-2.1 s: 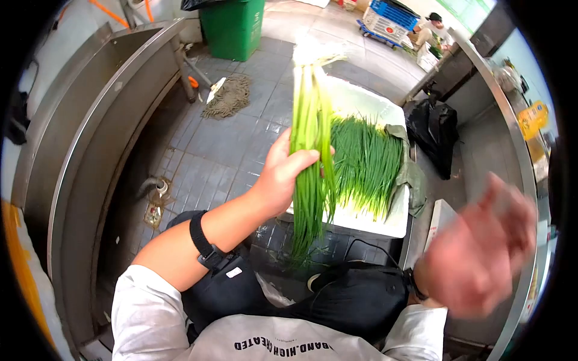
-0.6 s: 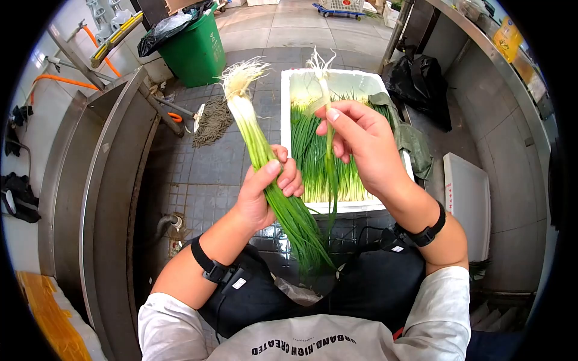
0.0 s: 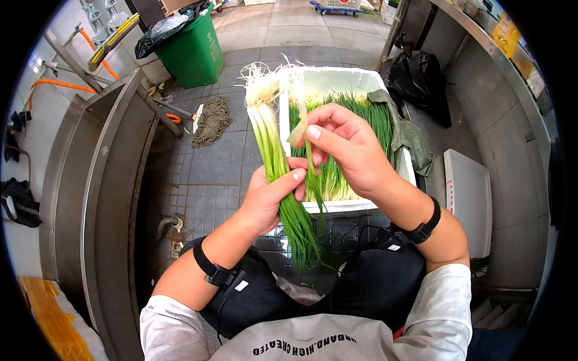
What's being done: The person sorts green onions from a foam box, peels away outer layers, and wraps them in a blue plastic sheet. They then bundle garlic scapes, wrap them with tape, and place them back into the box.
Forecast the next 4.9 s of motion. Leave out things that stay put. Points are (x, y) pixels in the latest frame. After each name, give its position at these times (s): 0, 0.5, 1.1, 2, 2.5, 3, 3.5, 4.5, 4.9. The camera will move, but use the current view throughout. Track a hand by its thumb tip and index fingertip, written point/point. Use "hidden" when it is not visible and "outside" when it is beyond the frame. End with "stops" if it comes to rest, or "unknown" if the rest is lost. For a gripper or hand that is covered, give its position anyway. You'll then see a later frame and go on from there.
bunch of green onions: (280, 171) (278, 167) (287, 171) (268, 169) (226, 168) (219, 174) (232, 175) (283, 201) (349, 157)
single green onion: (308, 146) (303, 146) (300, 153) (282, 140) (228, 129) (226, 131) (231, 136) hidden hidden
left hand: (301, 168)/(309, 162) (297, 165)/(299, 161) (304, 170)/(303, 167) (292, 160)/(290, 161) (236, 138)/(239, 140) (234, 142)/(239, 143) (235, 145)/(243, 147) (289, 183)/(291, 194) (330, 212)/(321, 170)
right hand: (312, 127)/(304, 125) (333, 107)/(311, 119) (313, 123)/(311, 119) (349, 135)/(348, 135) (342, 236)/(351, 233) (337, 247)/(334, 240) (330, 247)/(330, 232) (299, 255)/(300, 203) (351, 192)/(344, 168)

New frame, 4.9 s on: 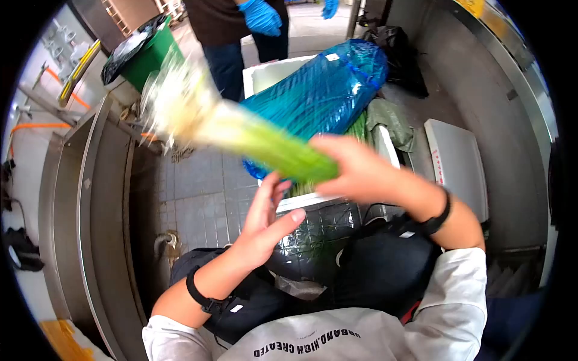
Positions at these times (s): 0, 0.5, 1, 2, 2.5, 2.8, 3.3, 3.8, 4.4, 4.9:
bunch of green onions: (291, 157) (377, 157) (350, 179) stops
blue plastic bag of garlic scapes: (312, 101) (312, 101) (328, 108) (316, 107) (320, 112) (326, 130) (347, 133) (350, 131) (354, 130) (342, 131)
left hand: (300, 210)/(286, 167) (266, 155)/(245, 176) (254, 147)/(256, 168) (220, 154)/(233, 150) (196, 151)/(207, 149) (190, 141)/(202, 143) (219, 125)/(215, 124) (315, 160)/(312, 138) (315, 159)/(313, 144) (364, 153)/(365, 132)
right hand: (319, 186)/(308, 162) (394, 155)/(387, 147) (353, 160)/(353, 142) (351, 90)/(350, 97) (358, 105)/(356, 108) (354, 139)/(349, 142) (386, 146)/(390, 151) (386, 139)/(393, 142) (372, 138)/(373, 134) (387, 141)/(392, 136)

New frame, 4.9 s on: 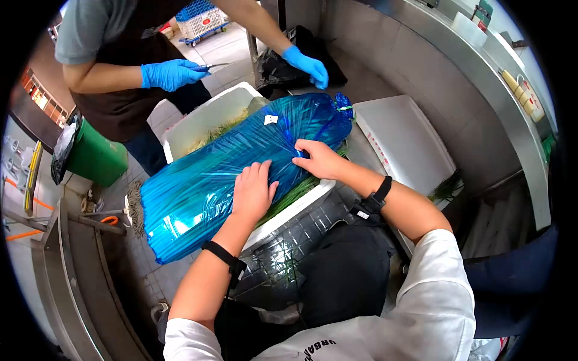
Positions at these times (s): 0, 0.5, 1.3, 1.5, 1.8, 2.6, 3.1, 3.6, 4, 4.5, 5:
blue plastic bag of garlic scapes: (242, 171) (242, 171) (237, 178) (237, 179) (236, 182) (231, 176) (224, 178) (228, 176) (216, 184) (208, 190) (207, 199)
left hand: (275, 182)/(268, 162) (263, 189)/(263, 176) (205, 242)/(207, 243) (202, 242)/(206, 241) (214, 236)/(211, 230) (277, 224)/(269, 223) (269, 232)/(262, 225) (173, 225)/(162, 219) (163, 255)/(150, 256) (152, 250)/(139, 244) (168, 282)/(161, 280)
right hand: (295, 159)/(299, 151) (298, 163)/(305, 153) (308, 155)/(317, 157) (312, 159)/(321, 160) (327, 179)/(335, 179) (327, 185)/(334, 184) (278, 226)/(269, 204) (273, 222)/(276, 217) (271, 225)/(278, 220) (265, 227)/(266, 221) (273, 238)/(274, 232)

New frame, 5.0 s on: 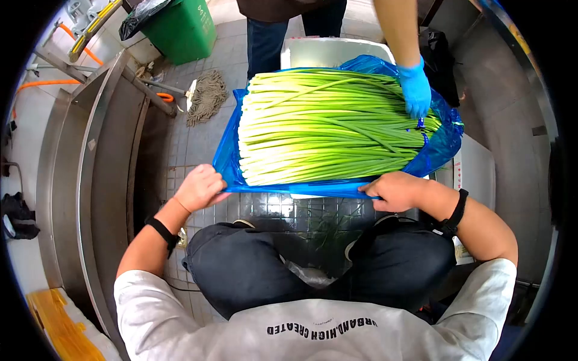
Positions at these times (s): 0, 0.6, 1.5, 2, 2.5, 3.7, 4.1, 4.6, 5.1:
blue plastic bag of garlic scapes: (334, 128) (345, 138) (355, 122) stops
left hand: (225, 191)/(222, 185) (234, 197)/(241, 190) (374, 144)/(385, 165) (308, 136)/(316, 149) (316, 144)/(323, 159) (321, 151)/(327, 166) stops
right hand: (377, 203)/(377, 198) (388, 201)/(382, 186) (402, 199)/(390, 166) (373, 177)/(360, 173) (355, 161)/(345, 165) (348, 173)/(338, 175) (346, 176)/(336, 176) stops

